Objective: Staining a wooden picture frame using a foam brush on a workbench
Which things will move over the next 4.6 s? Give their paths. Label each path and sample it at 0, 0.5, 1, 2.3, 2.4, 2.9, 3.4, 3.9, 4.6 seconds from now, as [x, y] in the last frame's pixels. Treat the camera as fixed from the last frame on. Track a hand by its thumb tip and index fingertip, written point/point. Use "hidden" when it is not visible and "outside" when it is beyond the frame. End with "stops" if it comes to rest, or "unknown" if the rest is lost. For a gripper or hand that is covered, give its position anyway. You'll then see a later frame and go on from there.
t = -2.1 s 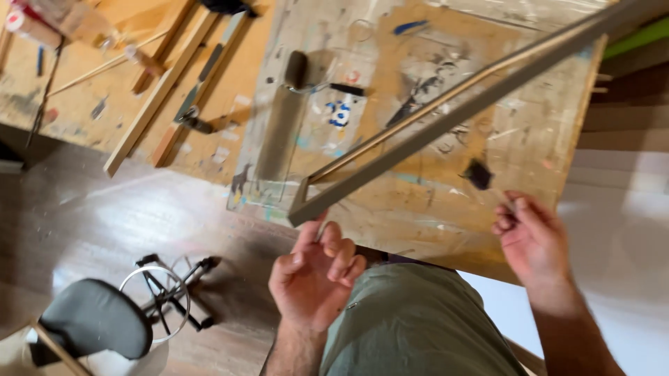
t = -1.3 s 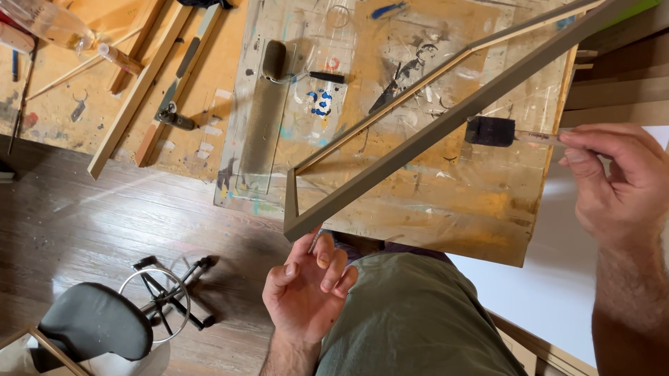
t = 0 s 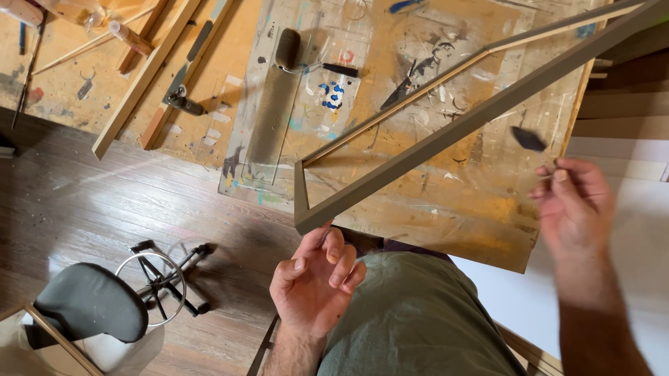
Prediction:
gray stained wooden picture frame: [462, 125] [467, 118] [470, 115] [473, 115] [475, 115] [474, 113] [473, 113] stops
black foam brush with wooden handle: [536, 148] [547, 228] [602, 231] [489, 193] [470, 206] [463, 204] [604, 160] [561, 144] [481, 177]
right hand: [554, 179]/[561, 165] [509, 183]/[503, 176] [566, 188]/[539, 198] [482, 152]/[483, 120] [459, 174]/[462, 142] [462, 177]/[458, 139] [540, 155]/[531, 110] [509, 164]/[481, 140] [451, 145]/[486, 118]

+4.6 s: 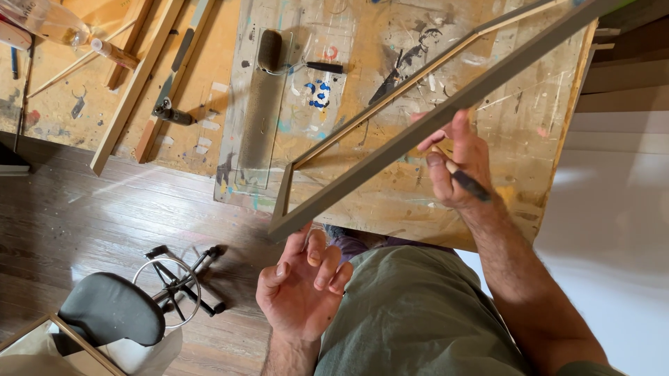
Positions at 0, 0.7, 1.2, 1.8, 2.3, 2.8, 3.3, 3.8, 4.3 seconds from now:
gray stained wooden picture frame: [441, 115] [435, 113] [434, 111] [394, 135] [366, 173] [359, 166] [370, 135] [343, 171] [338, 170]
black foam brush with wooden handle: [463, 179] [471, 181] [554, 161] [391, 148] [272, 133] [298, 97] [354, 117] [272, 138] [263, 144]
left hand: [286, 266]/[304, 234] [287, 265]/[307, 225] [284, 264]/[302, 226] [278, 271]/[297, 230] [292, 281]/[313, 238] [288, 277]/[305, 230] [272, 260]/[281, 225] [277, 272]/[306, 250] [272, 269]/[300, 244]
right hand: [433, 145]/[461, 118] [442, 147]/[457, 114] [506, 176]/[487, 133] [390, 161]/[396, 154] [284, 131]/[273, 116] [294, 126]/[272, 127] [338, 140]/[318, 135] [286, 130]/[266, 113] [265, 143]/[254, 140]

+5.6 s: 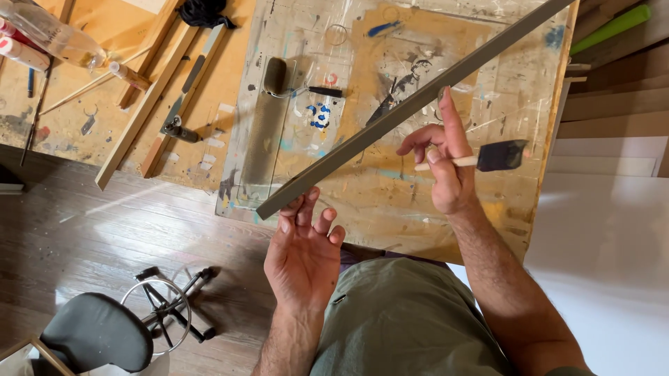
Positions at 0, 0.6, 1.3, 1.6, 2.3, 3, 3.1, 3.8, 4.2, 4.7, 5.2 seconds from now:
gray stained wooden picture frame: [413, 104] [413, 105] [413, 115] [413, 118] stops
black foam brush with wooden handle: [481, 160] [428, 172] [479, 190] [454, 185] [439, 199] [466, 171] [477, 166] [477, 154] [429, 201] [517, 150] [464, 210]
left hand: [285, 219]/[296, 206] [293, 224]/[298, 200] [292, 233]/[301, 209] [294, 238]/[303, 214] stops
right hand: [433, 151]/[445, 95] [411, 151]/[443, 93] [474, 154]/[460, 116] [450, 149]/[435, 112] [429, 164]/[417, 124] [454, 136]/[449, 99] [469, 131]/[460, 94] [471, 123]/[465, 83] [414, 168]/[404, 126] [500, 120]/[508, 79] [447, 158]/[446, 124]

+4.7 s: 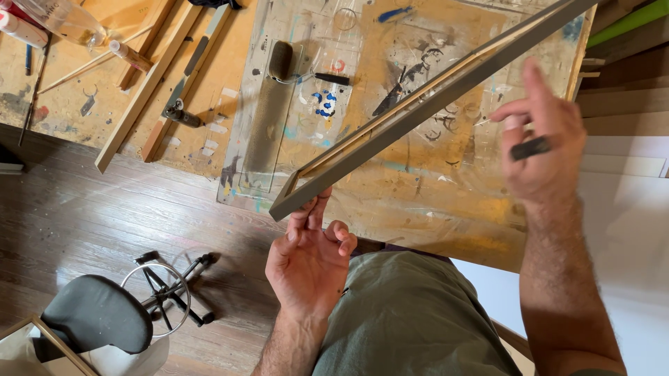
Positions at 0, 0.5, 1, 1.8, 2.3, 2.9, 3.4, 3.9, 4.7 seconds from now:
gray stained wooden picture frame: [425, 112] [423, 112] [439, 111] [510, 164] [530, 224] [441, 274] [419, 254] [402, 270] [487, 325]
black foam brush with wooden handle: [530, 146] [473, 207] [638, 109] hidden hidden hidden outside outside outside
left hand: [298, 233]/[310, 206] [296, 233]/[308, 207] [302, 242]/[313, 217] [351, 290]/[363, 269] [346, 245]/[386, 244] [270, 150]/[334, 164] [399, 340]/[424, 309] outside/[455, 367] [340, 343]/[407, 336]
right hand: [514, 113]/[527, 71] [457, 152]/[459, 116] [624, 93]/[611, 58] unknown

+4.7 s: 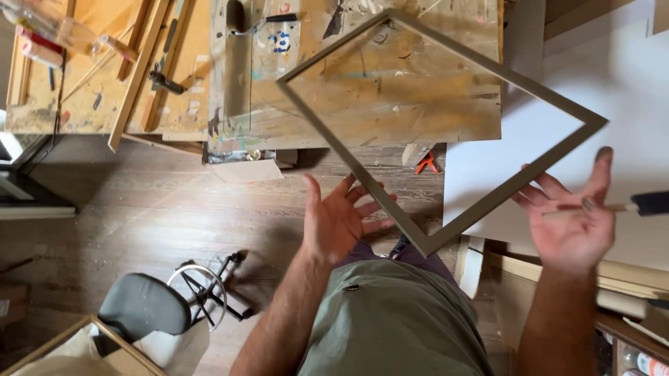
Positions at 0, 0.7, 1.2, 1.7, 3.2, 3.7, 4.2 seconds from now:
gray stained wooden picture frame: [439, 134] [406, 76] [364, 38] [330, 20] [296, 9] hidden hidden
black foam brush with wooden handle: [630, 207] [494, 145] [469, 114] [392, 150] [241, 106] [234, 111] [237, 90]
left hand: [303, 175]/[371, 171] [270, 97]/[320, 108] [286, 93]/[293, 67] [285, 91]/[269, 57] [342, 108]/[345, 68] unknown
right hand: [593, 201]/[603, 152] [495, 128]/[506, 62] [481, 87]/[451, 83] [392, 132]/[398, 79] [251, 96]/[237, 71] [244, 90]/[227, 85] [250, 81]/[233, 67]

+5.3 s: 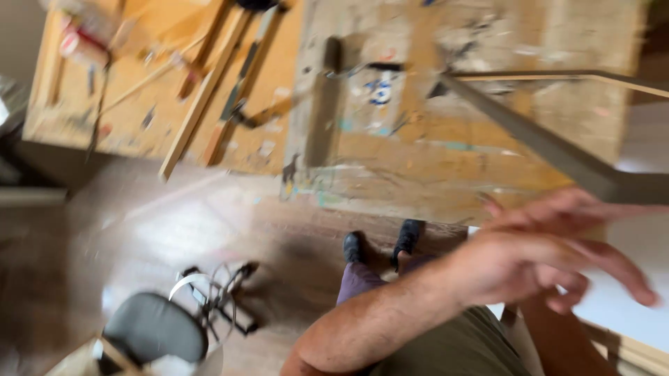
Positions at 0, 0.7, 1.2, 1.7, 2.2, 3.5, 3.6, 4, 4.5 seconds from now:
gray stained wooden picture frame: [596, 172] outside outside [598, 208] [583, 201] [554, 183] [553, 180] [551, 183] [555, 191]
black foam brush with wooden handle: hidden [597, 346] outside outside outside [625, 341] [606, 352] [578, 355] [575, 313]
left hand: [588, 262]/[616, 208] [584, 231]/[632, 200] [575, 255]/[556, 263] [595, 241]/[604, 235] [600, 231]/[605, 214] [593, 224]/[583, 220] [589, 223]/[582, 218] [587, 222]/[582, 216] [583, 229]/[586, 223]
right hand: [501, 214]/[476, 190] [606, 253]/outside outside outside/[647, 237] outside/[598, 213] [654, 278]/[608, 210] [640, 286]/[602, 213] [638, 291]/[603, 215] [603, 284]/[614, 183]

